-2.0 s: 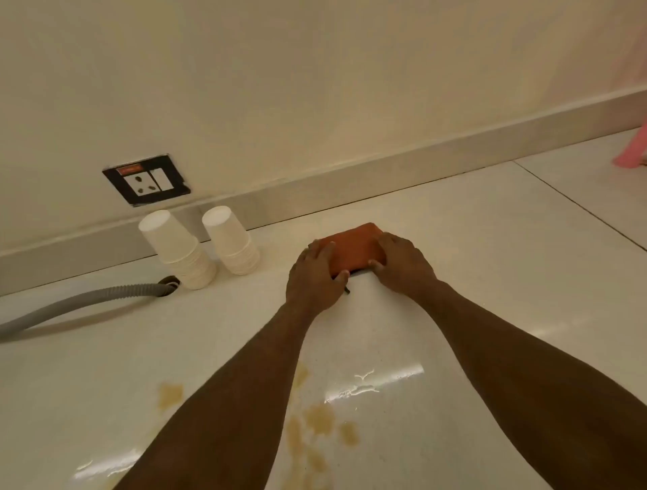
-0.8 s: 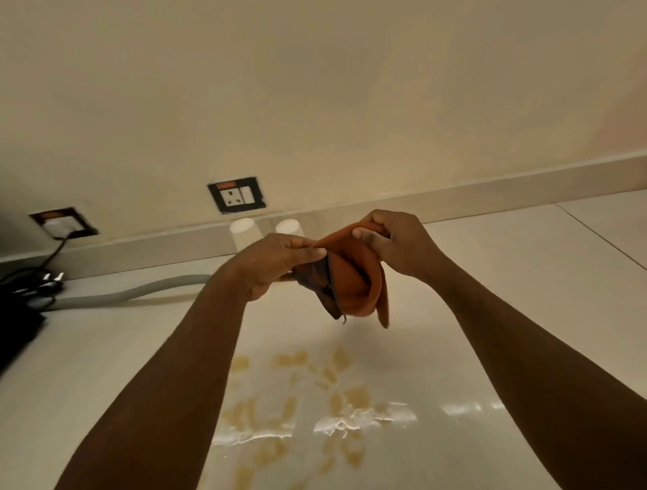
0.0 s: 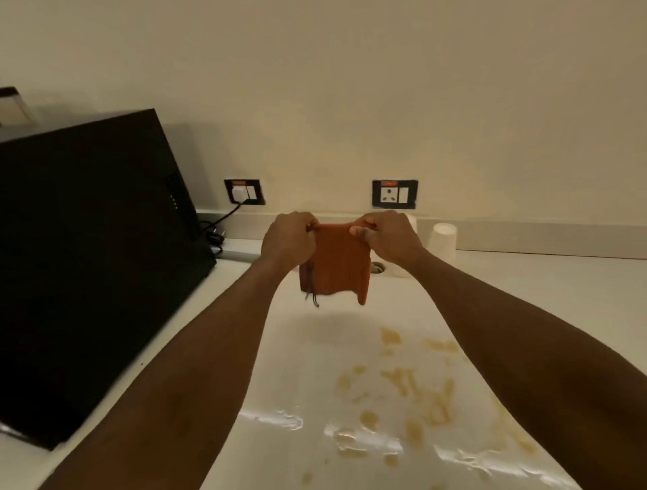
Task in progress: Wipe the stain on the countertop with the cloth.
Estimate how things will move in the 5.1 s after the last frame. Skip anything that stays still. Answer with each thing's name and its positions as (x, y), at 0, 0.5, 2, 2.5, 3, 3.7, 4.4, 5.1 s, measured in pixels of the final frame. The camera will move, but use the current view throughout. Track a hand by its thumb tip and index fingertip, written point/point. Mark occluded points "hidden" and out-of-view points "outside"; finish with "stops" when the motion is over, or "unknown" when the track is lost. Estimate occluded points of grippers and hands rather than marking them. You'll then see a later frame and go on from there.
orange cloth with blue edging: (336, 261) (320, 345) (365, 309) (387, 316) (357, 329) (518, 350) (488, 360) (454, 357)
left hand: (308, 232)/(318, 229) (301, 399)/(303, 382) (278, 328)/(270, 308) stops
right hand: (352, 228)/(354, 232) (328, 380)/(334, 358) (338, 302)/(357, 285) (377, 310)/(379, 291) (338, 327)/(341, 307) (483, 333)/(502, 322) (465, 347)/(471, 326) (415, 341)/(434, 323)

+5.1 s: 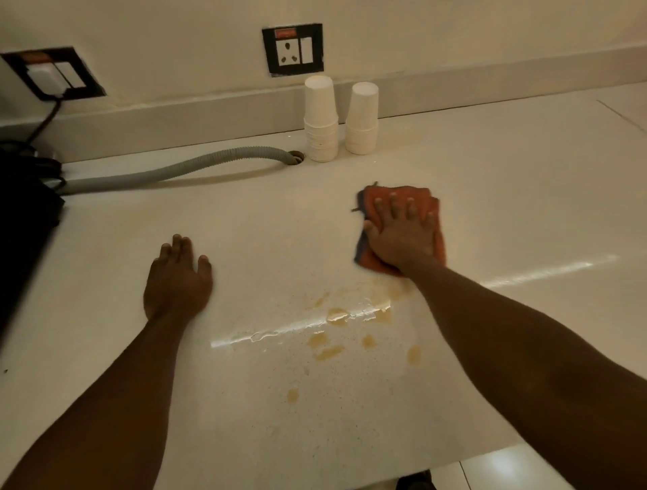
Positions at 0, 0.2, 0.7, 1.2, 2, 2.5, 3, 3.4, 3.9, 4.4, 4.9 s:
orange cloth with blue edging: (400, 227) (316, 248) (401, 252) (565, 262) (484, 275) (584, 287) (503, 336) (617, 303) (397, 331) (579, 331) (436, 294)
left hand: (200, 259)/(180, 240) (199, 258)/(179, 239) (216, 262)/(199, 243) (226, 272)/(206, 252) (231, 307)/(206, 290) (224, 330)/(196, 317) (244, 340)/(208, 321) (247, 348)/(211, 325) (248, 352)/(212, 325) (250, 352)/(213, 326) (227, 349)/(211, 323)
right hand: (362, 224)/(374, 200) (279, 255)/(286, 224) (378, 247)/(374, 222) (540, 249)/(548, 230) (474, 273)/(463, 245) (562, 276)/(564, 250) (497, 342)/(470, 306) (586, 293)/(595, 270) (370, 330)/(372, 293) (562, 325)/(557, 294) (410, 290)/(410, 259)

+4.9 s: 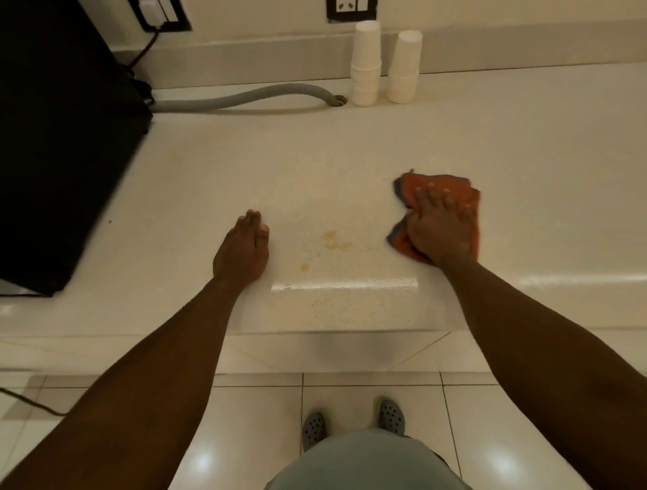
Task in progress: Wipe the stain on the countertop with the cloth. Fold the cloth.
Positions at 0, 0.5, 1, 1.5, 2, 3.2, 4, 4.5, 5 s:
orange cloth with blue edging: (438, 217) (305, 250) (320, 280) (452, 271) (546, 256) (546, 199) (549, 199) (581, 151) (645, 65)
left hand: (262, 228)/(252, 213) (239, 230)/(236, 219) (252, 235)/(241, 222) (316, 240)/(295, 210) (399, 219)/(382, 191) (525, 191)/(508, 188) (556, 183)/(516, 186) (566, 129)/(531, 89) (611, 51)/(587, 37)
right hand: (415, 209)/(422, 187) (280, 261)/(274, 232) (293, 289)/(286, 256) (433, 266)/(440, 236) (523, 242)/(534, 219) (578, 193)/(591, 202) (580, 193)/(587, 200) (625, 144)/(637, 145) outside

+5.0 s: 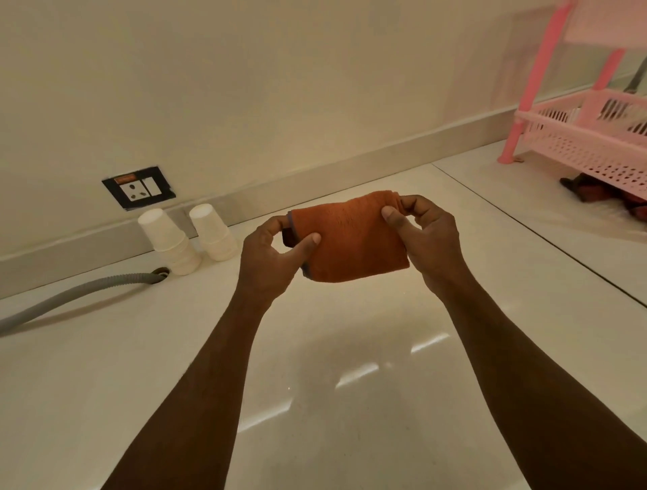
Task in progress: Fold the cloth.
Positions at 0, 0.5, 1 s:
orange cloth with blue edging: (350, 237) (327, 227) (326, 231)
right hand: (386, 207)/(389, 204) (346, 221)/(352, 195) (340, 228)/(345, 210)

